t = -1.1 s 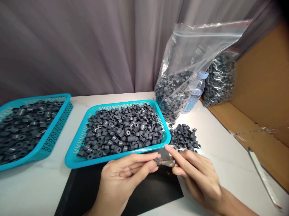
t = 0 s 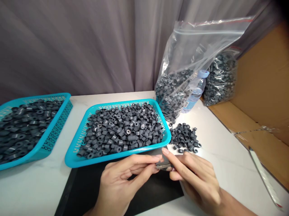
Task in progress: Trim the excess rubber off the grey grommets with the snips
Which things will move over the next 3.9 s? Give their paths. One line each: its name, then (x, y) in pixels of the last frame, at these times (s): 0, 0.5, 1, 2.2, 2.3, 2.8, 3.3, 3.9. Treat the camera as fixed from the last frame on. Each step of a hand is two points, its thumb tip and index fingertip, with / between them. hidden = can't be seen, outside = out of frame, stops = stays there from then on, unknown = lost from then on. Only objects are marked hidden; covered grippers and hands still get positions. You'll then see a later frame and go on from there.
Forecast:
pink-handled thread snips: (168, 167) (167, 167) (182, 151) (179, 164) (181, 157) (189, 134) (148, 187) (147, 189)
grey rubber grommet: (158, 164) (157, 163) (157, 161) (162, 163) (164, 152) hidden hidden hidden
left hand: (155, 166)/(159, 162) (153, 165)/(158, 161) (154, 163)/(159, 159) (163, 169)/(158, 158) (160, 164)/(154, 151) (99, 116)/(101, 117) unknown
right hand: (174, 172)/(166, 150) (174, 172)/(166, 151) (185, 157)/(177, 140) (168, 161)/(167, 161) (173, 155)/(171, 154) (185, 140)/(185, 134) (155, 189)/(142, 178) (141, 138)/(139, 135)

